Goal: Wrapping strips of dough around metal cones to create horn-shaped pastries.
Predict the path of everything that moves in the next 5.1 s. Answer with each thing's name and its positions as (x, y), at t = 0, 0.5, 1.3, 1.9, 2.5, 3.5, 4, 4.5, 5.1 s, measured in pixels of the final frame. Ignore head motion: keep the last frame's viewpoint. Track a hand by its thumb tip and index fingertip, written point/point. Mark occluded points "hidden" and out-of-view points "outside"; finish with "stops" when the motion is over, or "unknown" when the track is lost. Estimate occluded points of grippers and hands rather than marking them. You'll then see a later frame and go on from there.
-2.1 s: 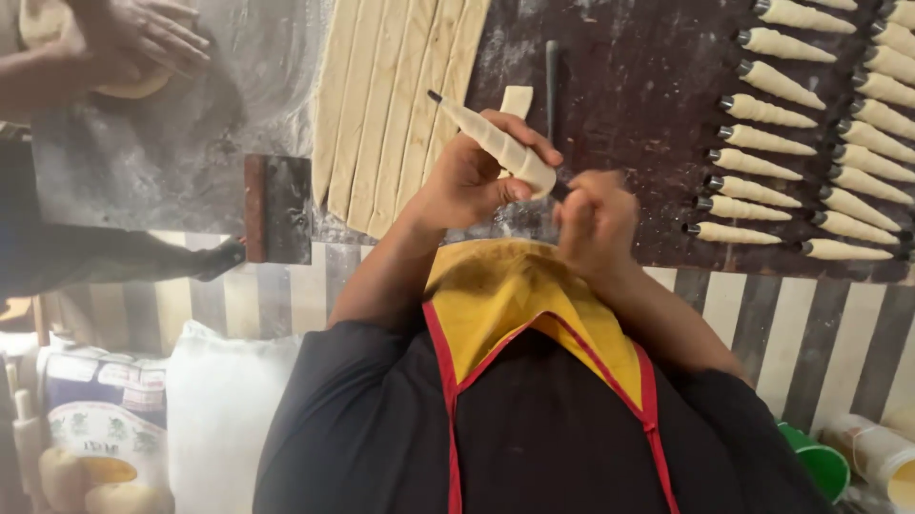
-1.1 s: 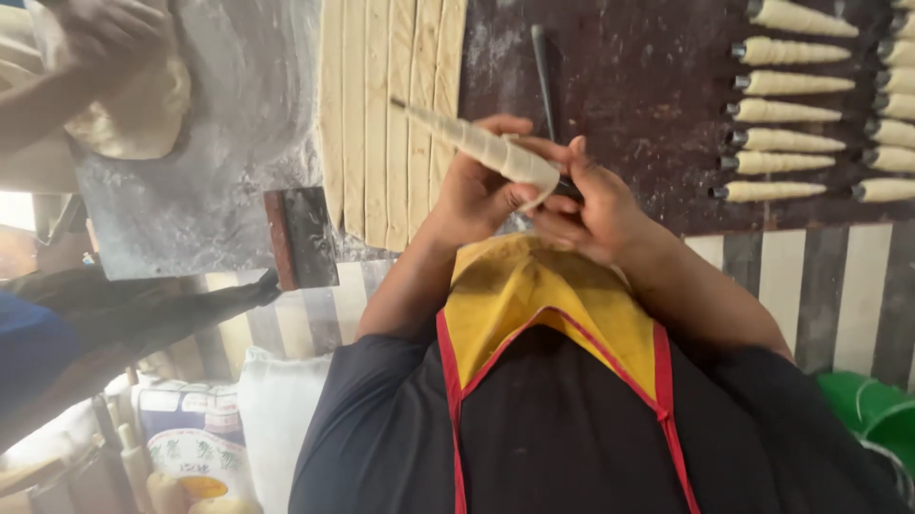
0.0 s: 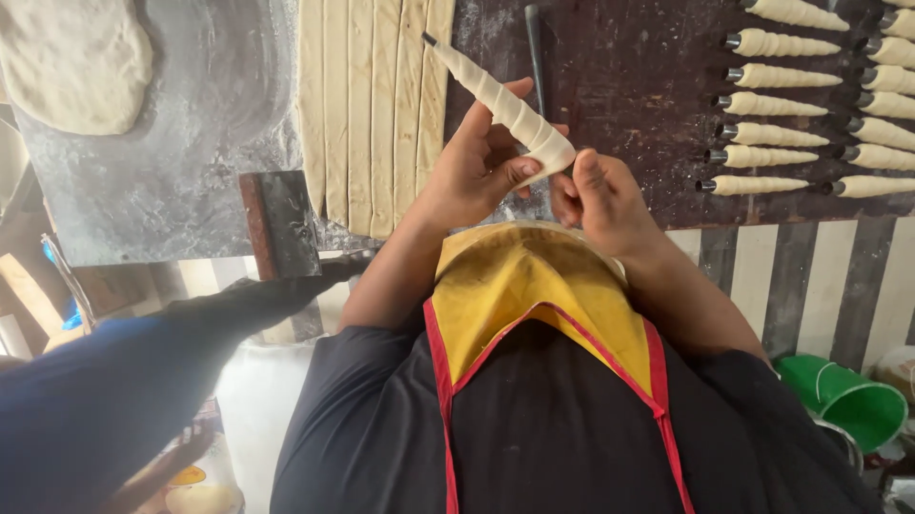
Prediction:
metal cone wrapped in dough: (506, 107) (543, 124) (602, 144) (652, 129) (657, 145) (749, 66) outside hidden hidden
dark metal cone: (536, 59) (536, 59) (536, 59) (536, 59) (536, 59) (536, 59) (536, 59) (536, 59) outside
left hand: (537, 164)/(521, 82) (556, 178)/(547, 89) (559, 193)/(559, 180) (591, 180)/(591, 155) (611, 167)/(611, 169) (660, 79)/(673, 50) outside outside (460, 76)/(467, 57)
right hand: (594, 155)/(576, 195) (587, 173)/(566, 113) (590, 194)/(580, 133) (611, 172)/(643, 124) (639, 194)/(649, 135) (693, 77)/(751, 51) (597, 49)/outside (606, 50)/(610, 35) (612, 14)/outside

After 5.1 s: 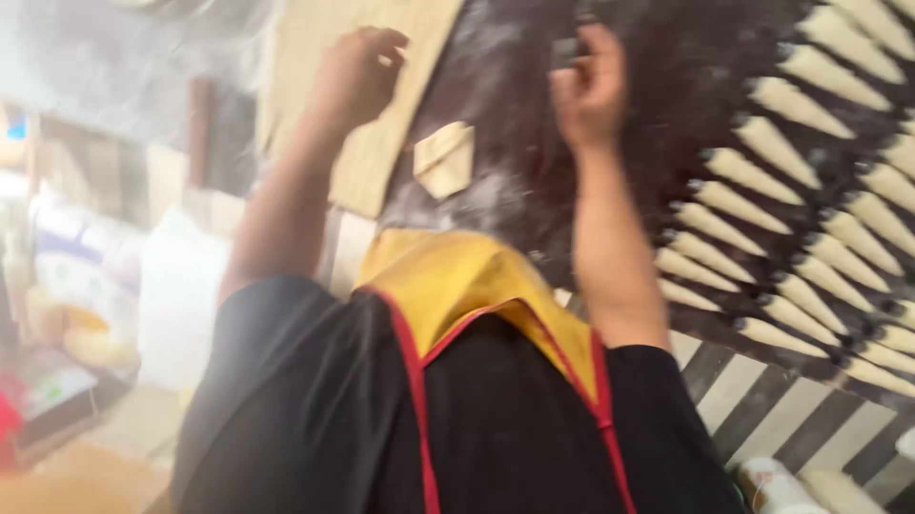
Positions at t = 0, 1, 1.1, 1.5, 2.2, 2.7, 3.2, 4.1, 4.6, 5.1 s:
dark metal cone: (575, 51) (515, 213) (479, 243) (467, 298) (476, 286) (493, 263) (482, 256) (460, 242) (455, 219) (448, 212)
short dough strip: (445, 158) (430, 196) (428, 202) (417, 230) (470, 217) (456, 200) (453, 215) (449, 204) (448, 188) (447, 192)
left hand: (390, 64)/(404, 47) (424, 216)/(420, 217) (416, 239)/(416, 239) (408, 258)/(438, 156) (432, 256)/(454, 233) (416, 232)/(429, 204) (411, 258)/(438, 225) (421, 259)/(442, 222) (430, 259)/(454, 224) (438, 265)/(465, 222)
right hand: (564, 70)/(588, 27) (500, 260)/(504, 225) (479, 284)/(487, 248) (455, 310)/(468, 288) (502, 327)/(497, 301) (564, 355)/(533, 307) (550, 311)/(505, 346) (492, 331)/(493, 308) (497, 302)/(496, 288) (466, 301)/(496, 280)

